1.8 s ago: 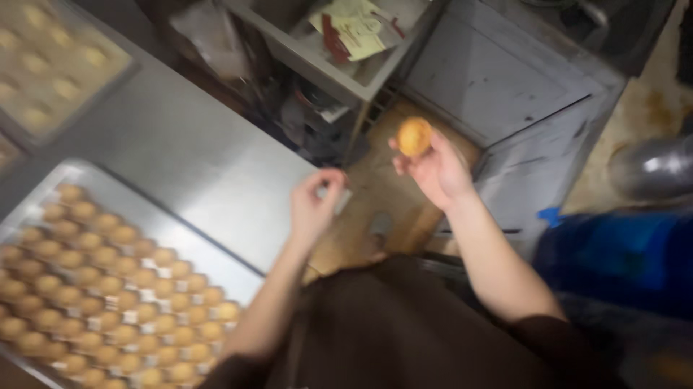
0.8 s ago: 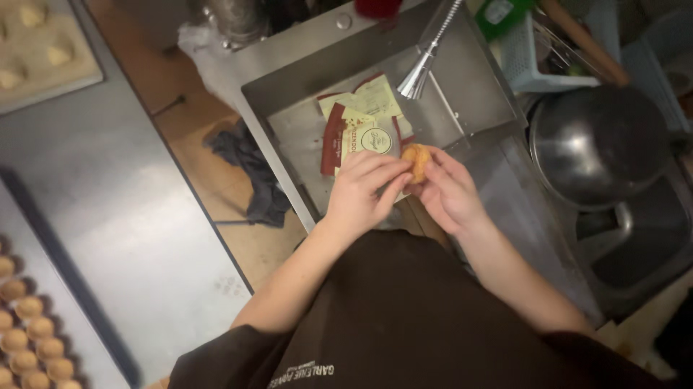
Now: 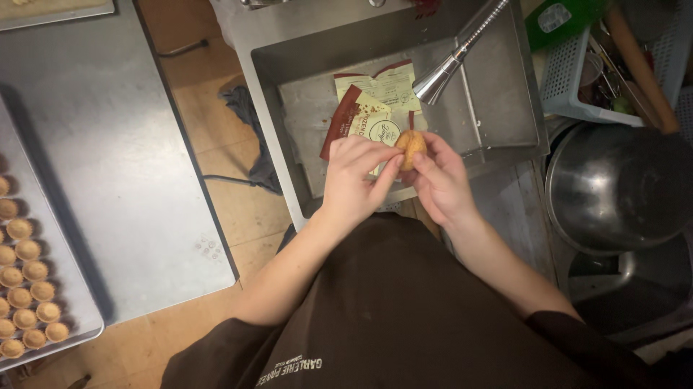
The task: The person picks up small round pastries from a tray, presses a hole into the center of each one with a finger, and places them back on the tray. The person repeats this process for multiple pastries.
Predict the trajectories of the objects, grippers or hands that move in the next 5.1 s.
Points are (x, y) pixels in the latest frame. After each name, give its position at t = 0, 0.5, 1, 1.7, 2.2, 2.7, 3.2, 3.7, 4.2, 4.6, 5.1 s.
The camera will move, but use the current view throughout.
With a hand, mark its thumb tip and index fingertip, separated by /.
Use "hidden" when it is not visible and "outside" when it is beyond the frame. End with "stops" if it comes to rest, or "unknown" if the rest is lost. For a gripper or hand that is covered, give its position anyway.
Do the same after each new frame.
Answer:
left hand: (400, 161)/(399, 153) (397, 162)/(392, 157) (378, 154)/(375, 146) (385, 154)/(384, 150) (387, 156)/(386, 153) (380, 150)/(381, 141) (384, 155)/(382, 151) (384, 151)/(384, 145) (380, 146)/(377, 137) (382, 149)/(382, 146) (384, 148)/(383, 146)
right hand: (419, 154)/(412, 135) (412, 158)/(411, 137) (399, 168)/(408, 137) (392, 175)/(410, 135) (391, 172)/(413, 136) (387, 174)/(410, 136) (387, 174)/(406, 141) (394, 175)/(407, 144) (392, 172)/(405, 143) (387, 175)/(400, 146) (394, 171)/(406, 139)

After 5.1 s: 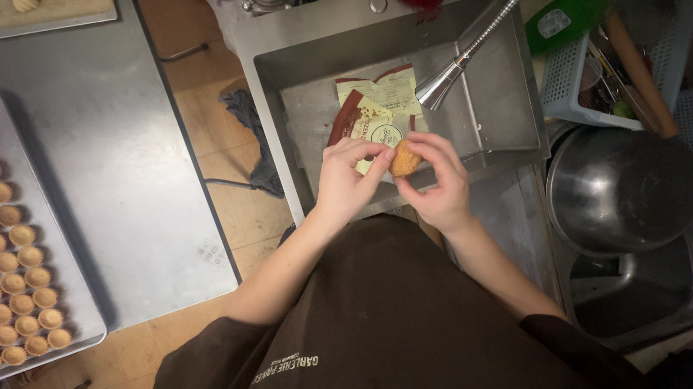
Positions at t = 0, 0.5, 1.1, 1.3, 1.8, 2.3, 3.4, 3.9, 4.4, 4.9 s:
small round golden pastry: (405, 158) (402, 159) (406, 159) (407, 161) (405, 163) (405, 168) (412, 162) (408, 170) (410, 163) (409, 177)
left hand: (388, 155)/(387, 152) (383, 153)/(382, 145) (383, 155)/(381, 145) (382, 159)/(382, 149) (390, 163)/(389, 162) (391, 164)/(389, 163) (395, 170)/(396, 161) (398, 161)/(398, 154) (381, 162)/(388, 150) (398, 176)/(397, 168)
right hand: (398, 176)/(411, 146) (398, 179)/(407, 151) (396, 183)/(409, 149) (399, 184)/(414, 150) (397, 185)/(409, 152) (398, 188)/(410, 159) (410, 185)/(420, 144) (408, 193)/(411, 151) (415, 184)/(415, 142) (414, 192)/(408, 153)

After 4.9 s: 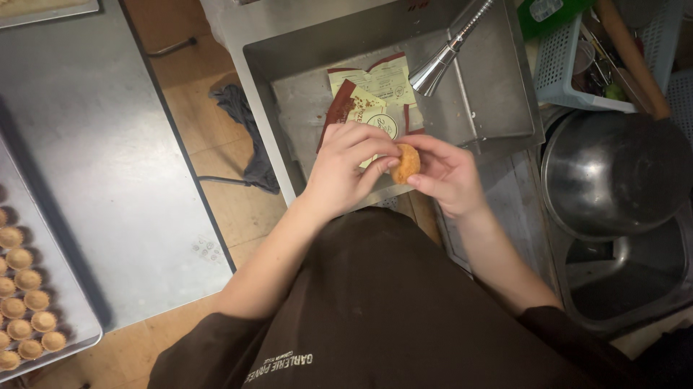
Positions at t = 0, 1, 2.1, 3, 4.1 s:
small round golden pastry: (405, 163) (405, 157) (416, 145) (417, 143) (421, 151)
left hand: (394, 163)/(394, 154) (394, 160)/(391, 150) (386, 153)/(382, 157) (391, 158)/(394, 147) (410, 166)/(410, 158)
right hand: (411, 179)/(404, 139) (409, 175)/(404, 137) (430, 148)/(421, 123) (434, 143)/(425, 124) (446, 139)/(420, 131)

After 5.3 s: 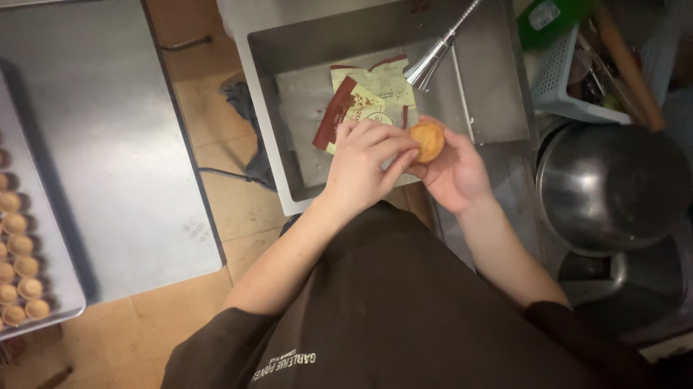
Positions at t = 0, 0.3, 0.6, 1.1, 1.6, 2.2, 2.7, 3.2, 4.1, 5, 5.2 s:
small round golden pastry: (426, 142) (443, 140) (453, 146) (469, 145) (463, 138) (446, 122) (312, 166) (152, 237) outside outside outside
left hand: (413, 155)/(413, 146) (435, 155)/(433, 150) (443, 160)/(442, 158) (453, 165)/(453, 158) (450, 152)/(450, 149) (410, 153)/(416, 138) (327, 203)/(277, 177) (138, 284)/(115, 272) outside outside outside
right hand: (451, 130)/(423, 120) (463, 128)/(438, 117) (469, 130)/(445, 120) (481, 121)/(449, 121) (476, 116)/(444, 117) (465, 105)/(434, 109) (323, 143)/(301, 158) (190, 191)/(179, 197) outside outside outside

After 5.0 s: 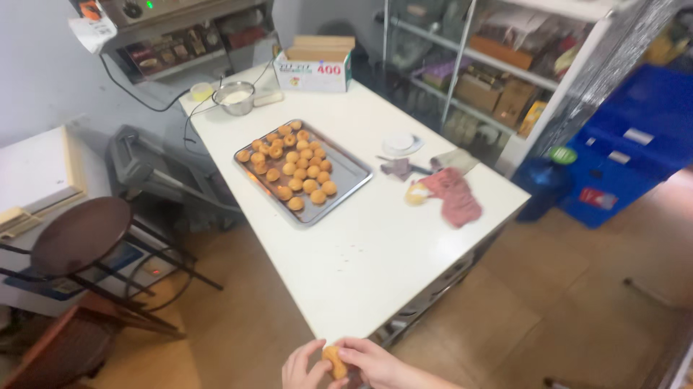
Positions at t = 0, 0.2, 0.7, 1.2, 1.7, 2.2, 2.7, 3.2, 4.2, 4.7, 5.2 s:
small round golden pastry: (335, 362) (291, 330) (232, 268) (232, 216) (261, 162) (270, 162) (269, 155) (267, 147) stops
small round golden pastry: (289, 169) (289, 169) (289, 169) (289, 169) (289, 169) (289, 170) (264, 137) (253, 133) (246, 135) stops
left hand: (344, 376)/(327, 366) (298, 349)/(286, 335) (218, 282)/(221, 264) (216, 222)/(220, 211) (257, 171)/(263, 156) (265, 164)/(274, 157) (247, 140)/(261, 133) (239, 137)/(250, 131) (233, 144)/(243, 138) stops
right hand: (341, 357)/(329, 355) (298, 329)/(289, 322) (241, 259)/(235, 262) (248, 219)/(242, 216) (272, 200)/(282, 202) (287, 184)/(295, 170) (281, 161)/(276, 152) (268, 152)/(270, 153) (255, 151)/(263, 152) (263, 152)/(266, 160) (255, 154)/(263, 154)

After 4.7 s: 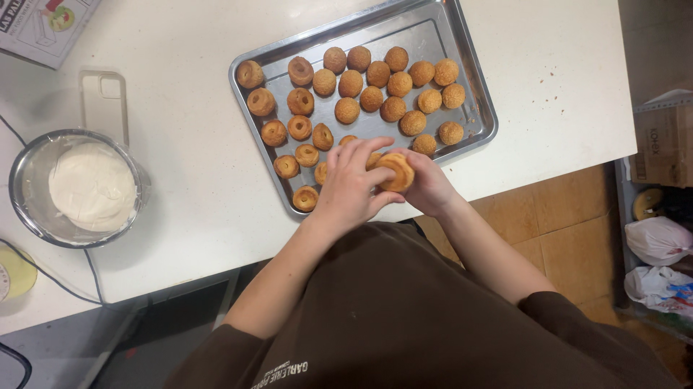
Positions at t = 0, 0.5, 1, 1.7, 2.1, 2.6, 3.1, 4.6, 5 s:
small round golden pastry: (393, 172) (385, 171) (380, 169) (330, 114) stops
small round golden pastry: (346, 110) (346, 110) (346, 110) (346, 110) (348, 110) (385, 137) (400, 160) (411, 171) (422, 175)
left hand: (402, 202)/(387, 183) (397, 203)/(382, 182) (386, 196)/(375, 178) (340, 132)/(327, 121) (330, 127)/(321, 115) (386, 165)/(379, 137) (407, 187)/(395, 162) (411, 203)/(404, 179) (429, 207)/(418, 184)
right hand: (409, 149)/(381, 153) (404, 164)/(379, 154) (395, 144)/(370, 158) (377, 143)/(376, 133) (351, 125)/(342, 103) (405, 129)/(373, 135) (422, 145)/(389, 143) (431, 152)/(401, 150) (442, 166)/(414, 151)

